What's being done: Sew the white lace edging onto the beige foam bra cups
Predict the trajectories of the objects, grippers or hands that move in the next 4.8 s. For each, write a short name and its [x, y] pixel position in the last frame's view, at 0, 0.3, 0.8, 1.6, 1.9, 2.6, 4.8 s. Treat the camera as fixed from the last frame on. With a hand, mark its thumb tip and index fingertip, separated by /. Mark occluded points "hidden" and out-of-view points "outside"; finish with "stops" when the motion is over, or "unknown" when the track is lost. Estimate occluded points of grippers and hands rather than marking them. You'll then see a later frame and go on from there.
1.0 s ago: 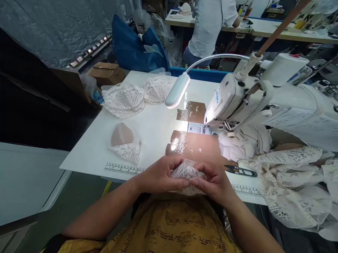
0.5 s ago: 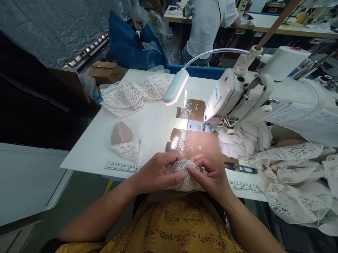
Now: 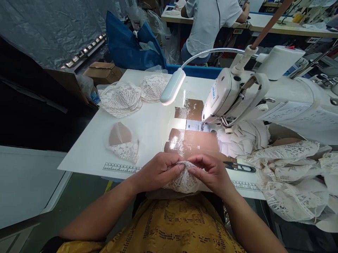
foam bra cup with white lace: [185, 177] [190, 177] [175, 144] [193, 142] [192, 134] [190, 126] [122, 131]
left hand: [184, 166]/[185, 173] [189, 171]/[190, 172] [172, 132]/[168, 137] [201, 141]/[202, 142] [199, 136]/[204, 133] [197, 130]/[202, 127] [156, 167]/[157, 140]
right hand: [189, 168]/[188, 165] [192, 166]/[194, 171] [211, 154]/[209, 154] [210, 144]/[202, 145] [209, 140]/[201, 134] [209, 142]/[200, 134] [196, 182]/[198, 186]

